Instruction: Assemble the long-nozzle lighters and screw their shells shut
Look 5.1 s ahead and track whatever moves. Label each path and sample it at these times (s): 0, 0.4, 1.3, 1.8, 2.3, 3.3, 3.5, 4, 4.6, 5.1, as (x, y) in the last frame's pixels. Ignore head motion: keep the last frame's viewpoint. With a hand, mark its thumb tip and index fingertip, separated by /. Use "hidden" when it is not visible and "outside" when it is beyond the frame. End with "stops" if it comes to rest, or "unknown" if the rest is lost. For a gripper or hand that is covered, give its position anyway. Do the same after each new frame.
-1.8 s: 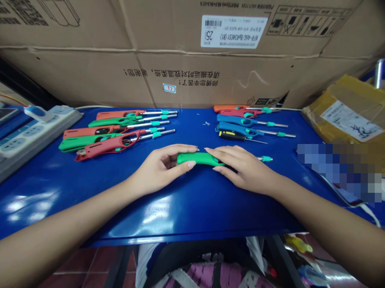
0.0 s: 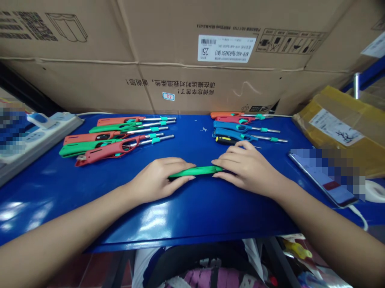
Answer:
green long-nozzle lighter: (206, 170) (194, 155) (199, 169) (199, 172) (200, 167) (209, 161) (211, 165) (213, 166) (216, 170) (220, 174)
black and yellow screwdriver: (230, 141) (230, 141) (230, 141) (230, 141) (230, 141) (230, 141) (230, 141) (234, 148) (228, 121) (223, 127)
left hand: (193, 179)/(200, 169) (179, 165)/(186, 157) (191, 176)/(188, 183) (191, 180)/(190, 182) (190, 176)/(193, 167) (187, 165)/(190, 159) (187, 176)/(193, 163) (187, 173)/(192, 160) (191, 179)/(193, 174) (198, 188)/(201, 174)
right hand: (216, 175)/(213, 165) (245, 152)/(240, 146) (216, 172)/(215, 174) (218, 174)/(217, 176) (216, 168)/(213, 167) (216, 164)/(215, 161) (225, 167)/(213, 160) (225, 151)/(224, 144) (226, 111)/(230, 109) (218, 128)/(219, 125)

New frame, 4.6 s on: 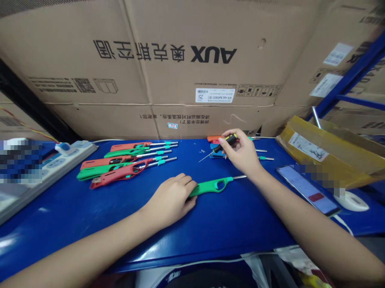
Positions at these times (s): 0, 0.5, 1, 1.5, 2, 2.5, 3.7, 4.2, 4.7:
black and yellow screwdriver: (221, 146) (218, 150) (230, 157) (225, 161) (223, 163) (216, 159) (213, 161) (214, 161) (230, 146)
tiny silver screw: hidden (201, 151) (200, 178) (197, 182) (196, 182) (185, 163) (183, 163) (184, 162) (192, 152)
left hand: (194, 195)/(196, 191) (201, 202)/(203, 190) (199, 184)/(199, 183) (200, 186)/(200, 189) (199, 184)/(198, 183) (180, 166)/(183, 163) (180, 165)/(181, 162) (182, 161)/(182, 158) (195, 184)/(199, 170)
right hand: (219, 138)/(222, 136) (214, 151)/(215, 148) (231, 146)/(234, 146) (226, 150)/(230, 150) (225, 152)/(229, 152) (221, 154)/(222, 153) (217, 155)/(219, 155) (218, 153)/(218, 156) (233, 144)/(240, 138)

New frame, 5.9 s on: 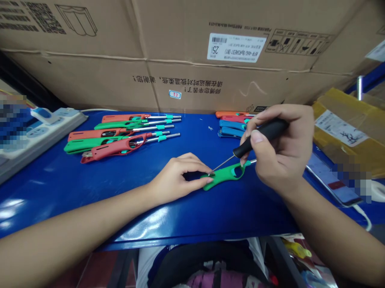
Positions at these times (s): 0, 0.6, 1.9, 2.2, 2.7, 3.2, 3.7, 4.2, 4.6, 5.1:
black and yellow screwdriver: (248, 146) (241, 154) (227, 159) (228, 157) (233, 160) (227, 158) (232, 157) (230, 158) stops
left hand: (213, 182)/(216, 176) (213, 181)/(215, 180) (210, 191)/(218, 176) (211, 191)/(218, 175) stops
right hand: (250, 135)/(258, 121) (239, 148)/(241, 134) (220, 162)/(215, 138) (223, 164)/(217, 125) (216, 168)/(221, 128) (234, 156)/(214, 124) (222, 161)/(219, 139) (230, 161)/(220, 132) (235, 160)/(221, 120) (227, 164)/(214, 139)

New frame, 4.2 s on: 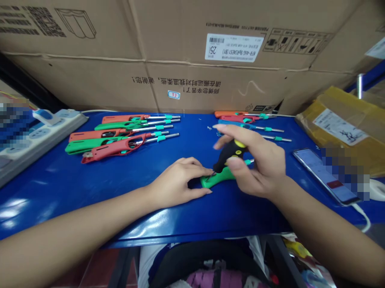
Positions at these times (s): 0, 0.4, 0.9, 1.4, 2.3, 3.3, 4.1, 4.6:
black and yellow screwdriver: (225, 158) (224, 157) (223, 159) (226, 159) (224, 158) (227, 161) (220, 160) (228, 166)
right hand: (225, 160)/(214, 131) (230, 160)/(215, 120) (222, 163)/(208, 139) (223, 166)/(211, 133) (226, 160)/(206, 137) (229, 165)/(211, 144) (229, 160)/(202, 135) (219, 172)/(208, 152)

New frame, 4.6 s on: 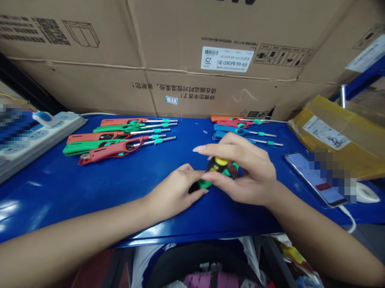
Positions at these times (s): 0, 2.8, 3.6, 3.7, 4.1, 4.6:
green long-nozzle lighter: (218, 176) hidden (237, 121) stops
black and yellow screwdriver: (217, 166) hidden (250, 141) (251, 144) (255, 147) (244, 155)
blue lighter shell cover half: (235, 153) (235, 153) (235, 153) (235, 153) (235, 153) (222, 158)
blue lighter shell base half: (234, 157) (234, 157) (234, 157) (234, 157) (234, 157) (222, 161)

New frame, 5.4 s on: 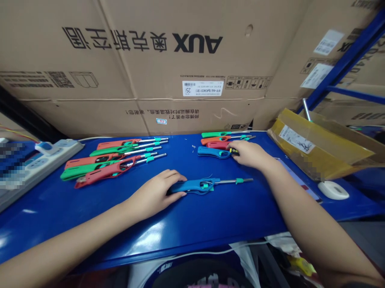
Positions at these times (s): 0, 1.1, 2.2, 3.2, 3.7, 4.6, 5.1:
black and yellow screwdriver: (235, 151) (220, 161) (217, 164) stops
blue lighter shell cover half: (192, 186) (187, 176) (184, 171) stops
lighter fuel tank and metal nozzle assembly: (215, 183) (203, 188) (200, 186) (192, 178) (191, 180) (193, 188) (192, 192)
teal lighter trigger: (206, 186) (206, 192) (206, 192) (206, 192) (202, 187) (193, 176) (193, 176)
left hand: (186, 193)/(189, 184) (178, 177)/(176, 184) (183, 199)/(186, 189) (177, 184)/(179, 181) (178, 186)/(182, 181) (181, 191)/(187, 186) (178, 193)/(184, 189)
right hand: (235, 156)/(227, 151) (211, 164)/(214, 163) (226, 183)/(222, 181) (214, 179)/(214, 179) (202, 186)/(203, 187) (197, 188)/(200, 192) (198, 191)/(203, 195)

